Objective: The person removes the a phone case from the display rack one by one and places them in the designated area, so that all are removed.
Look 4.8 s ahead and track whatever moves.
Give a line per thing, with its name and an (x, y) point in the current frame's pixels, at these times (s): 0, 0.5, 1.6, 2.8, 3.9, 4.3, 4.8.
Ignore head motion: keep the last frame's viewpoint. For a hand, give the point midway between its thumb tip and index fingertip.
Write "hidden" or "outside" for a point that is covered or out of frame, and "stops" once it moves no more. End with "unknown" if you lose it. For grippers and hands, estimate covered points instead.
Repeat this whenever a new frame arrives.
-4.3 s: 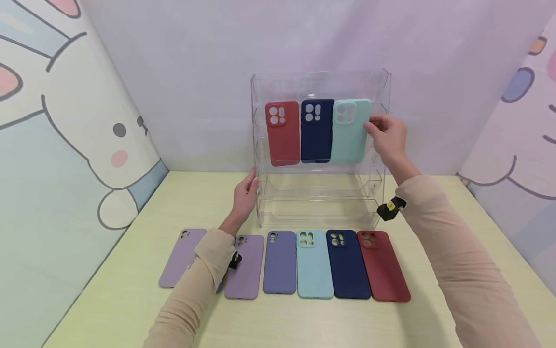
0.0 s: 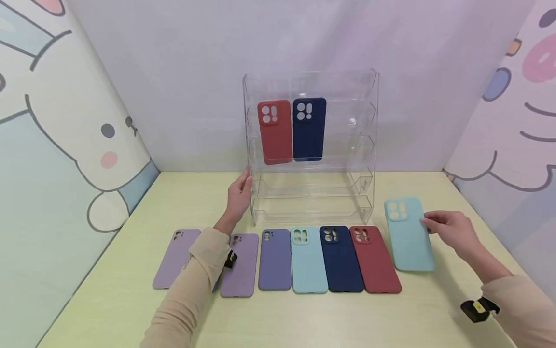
mint green phone case: (409, 234) (413, 250) (411, 260) stops
right hand: (429, 219) (428, 236) (425, 242) (400, 189) (372, 133) (359, 116) (343, 103)

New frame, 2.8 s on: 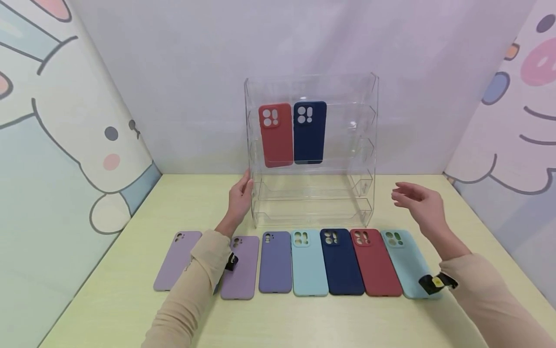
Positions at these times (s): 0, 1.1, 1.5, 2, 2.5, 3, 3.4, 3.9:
right hand: (400, 191) (372, 135) (359, 119) (343, 107) (332, 100) (326, 100) (326, 101) (331, 93)

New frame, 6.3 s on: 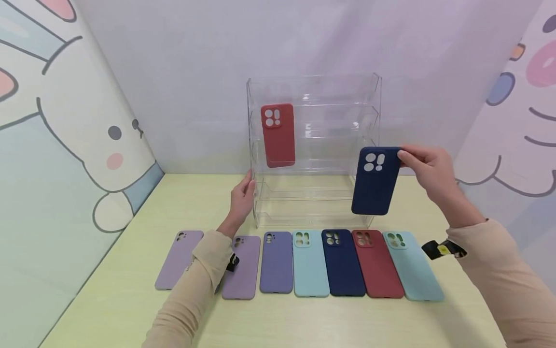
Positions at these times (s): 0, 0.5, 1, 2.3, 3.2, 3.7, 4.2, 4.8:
navy blue phone case: (376, 181) (392, 196) (410, 206) (461, 240) (451, 264) (449, 268) stops
right hand: (402, 150) (420, 167) (442, 179) (478, 206) (452, 233) (452, 236) (445, 212) (425, 187)

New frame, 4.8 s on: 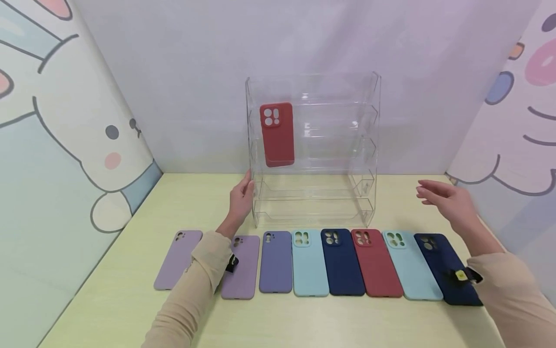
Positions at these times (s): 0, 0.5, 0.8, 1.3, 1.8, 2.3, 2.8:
right hand: (425, 186) (397, 164) (384, 150) (360, 128) (337, 110) (310, 105) (293, 104)

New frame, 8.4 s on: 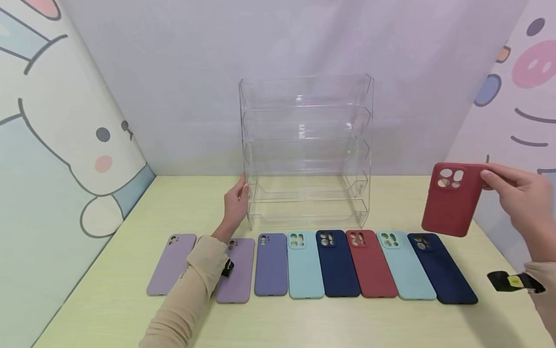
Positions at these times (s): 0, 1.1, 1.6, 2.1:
red phone case: (453, 199) (488, 257) (481, 268) (478, 270)
right hand: (494, 167) (497, 220) (484, 233) unknown

